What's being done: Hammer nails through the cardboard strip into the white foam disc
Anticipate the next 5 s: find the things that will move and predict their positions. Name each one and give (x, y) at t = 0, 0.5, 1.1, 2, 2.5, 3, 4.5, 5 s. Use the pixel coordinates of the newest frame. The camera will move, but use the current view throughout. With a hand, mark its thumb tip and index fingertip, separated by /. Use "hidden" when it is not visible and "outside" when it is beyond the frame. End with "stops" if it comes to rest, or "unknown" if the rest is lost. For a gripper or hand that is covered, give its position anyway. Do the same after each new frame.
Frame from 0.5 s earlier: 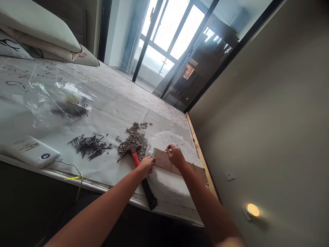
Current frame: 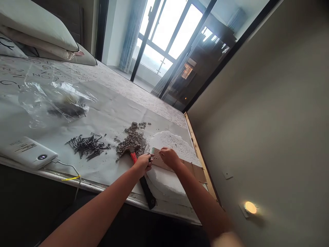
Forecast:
red and black claw hammer: (139, 171) (139, 171) (139, 171) (139, 171) (139, 171) (139, 171) (139, 166) (143, 164)
small bunch of dark nails: (150, 159) (149, 160) (149, 159) (147, 159) (147, 159) (147, 160) (113, 159) (111, 160)
dark steel nail: hidden (155, 155) (160, 149) (151, 156) hidden hidden hidden hidden
left hand: (152, 156)/(154, 156) (154, 157)/(154, 157) (153, 156)/(155, 156) (153, 156)/(154, 155) (152, 157)/(154, 156) (152, 157)/(154, 156) (117, 163)/(115, 166) unknown
right hand: (160, 154)/(159, 156) (158, 157)/(158, 158) (163, 148)/(161, 148) (153, 159)/(155, 158) (153, 158)/(156, 156) (161, 150)/(158, 150) (139, 192)/(144, 175) (140, 184)/(142, 179)

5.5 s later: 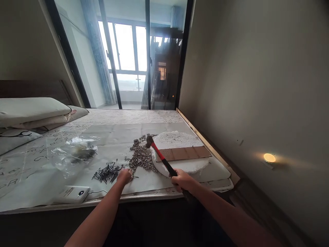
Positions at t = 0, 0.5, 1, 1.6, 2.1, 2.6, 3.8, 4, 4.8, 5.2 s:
red and black claw hammer: (166, 163) (182, 162) (186, 161) (186, 161) (194, 153) (199, 149) (198, 154) (194, 154) (197, 161) (194, 162)
dark steel nail: hidden (154, 151) (156, 152) (155, 153) (157, 155) (159, 152) (165, 157) (165, 158) (167, 161) (166, 161)
right hand: (171, 182)/(171, 177) (186, 179)/(189, 177) (189, 175)/(192, 174) (187, 174)/(191, 173) (198, 163)/(199, 162) (204, 158)/(204, 157) (207, 162)/(205, 163) (204, 161)/(202, 162) (207, 171)/(205, 170) (207, 175)/(205, 174)

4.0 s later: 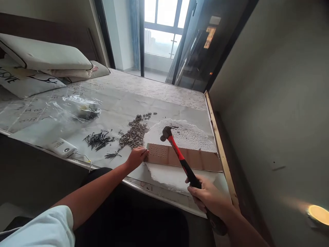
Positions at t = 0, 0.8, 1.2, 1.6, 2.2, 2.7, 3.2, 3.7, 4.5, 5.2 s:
red and black claw hammer: (185, 165) (179, 179) (170, 183) (170, 182) (168, 182) (165, 187) (168, 183) (159, 189) (159, 187) (159, 193)
left hand: (149, 151)/(146, 158) (149, 155)/(146, 162) (148, 155)/(145, 161) (149, 156)/(146, 162) (149, 156)/(146, 162) (148, 156)/(146, 162) (149, 156)/(147, 162) (148, 157)/(147, 163) (145, 158)/(145, 155) (118, 151)/(121, 149)
right hand: (187, 189)/(187, 184) (182, 208)/(183, 200) (175, 219)/(176, 210) (172, 217)/(174, 209) (170, 219)/(172, 210) (171, 224)/(174, 217) (170, 224)/(171, 217) (166, 226)/(168, 218) (165, 224)/(165, 215) (154, 233)/(159, 225)

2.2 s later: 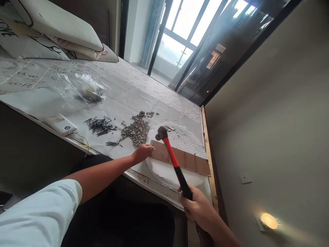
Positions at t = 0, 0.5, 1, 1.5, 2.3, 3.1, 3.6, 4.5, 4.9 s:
red and black claw hammer: (178, 172) (175, 176) (178, 173) (169, 177) (167, 176) (169, 180) (176, 190) (182, 189) (182, 189)
dark steel nail: hidden hidden hidden hidden hidden hidden (120, 146) (152, 146) (159, 145)
left hand: (154, 150)/(150, 155) (153, 150)/(150, 155) (154, 150)/(150, 155) (153, 151)/(150, 156) (149, 151)/(149, 149) (123, 139)/(126, 139) (119, 147)/(117, 145) (155, 146)/(150, 149) (160, 146)/(154, 150)
right hand: (179, 200)/(179, 195) (179, 204)/(181, 199) (178, 204)/(179, 199) (175, 205)/(176, 200) (171, 205)/(172, 198) (164, 210)/(166, 205) (169, 217)/(169, 211) (176, 218)/(176, 212) (177, 216)/(176, 210)

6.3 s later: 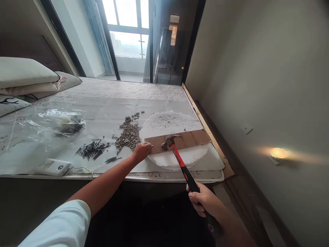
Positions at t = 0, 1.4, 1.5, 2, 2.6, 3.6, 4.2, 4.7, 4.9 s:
red and black claw hammer: (185, 170) (171, 160) (169, 163) (165, 168) (175, 165) (171, 163) (166, 171) (174, 167) (177, 168)
left hand: (152, 146)/(148, 152) (147, 151)/(148, 148) (147, 151)/(147, 148) (145, 152)/(145, 149) (154, 146)/(154, 148) (152, 148)/(152, 151) (146, 147)/(148, 146) (125, 145)/(127, 145) (118, 155)/(116, 156)
right hand: (190, 196)/(189, 190) (177, 191)/(177, 184) (176, 192)/(176, 186) (174, 195)/(173, 188) (179, 192)/(180, 186) (178, 192)/(178, 186) (176, 198)/(176, 190) (178, 192)/(179, 186) (179, 190)/(179, 186)

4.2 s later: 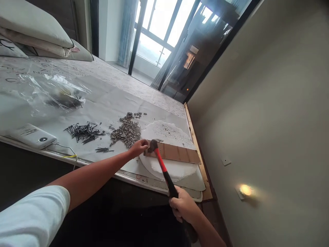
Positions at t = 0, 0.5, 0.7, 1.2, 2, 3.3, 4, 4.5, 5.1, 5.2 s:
red and black claw hammer: (167, 176) (174, 175) (175, 176) (179, 177) (178, 176) (176, 173) (175, 173) (174, 171) (180, 167) (177, 169)
dark steel nail: hidden hidden hidden (118, 150) (149, 145) (155, 145) (154, 147) stops
left hand: (147, 147)/(149, 147) (127, 139)/(128, 139) (115, 146)/(113, 146) (118, 153)/(117, 151) (148, 146)/(150, 143) (157, 146)/(151, 149) (155, 148)/(150, 151) stops
right hand: (172, 204)/(172, 196) (173, 199)/(174, 194) (174, 198)/(172, 194) (178, 199)/(177, 193) (177, 198)/(176, 192) (176, 194)/(174, 189) (175, 194)/(174, 189) (178, 198)/(178, 191) stops

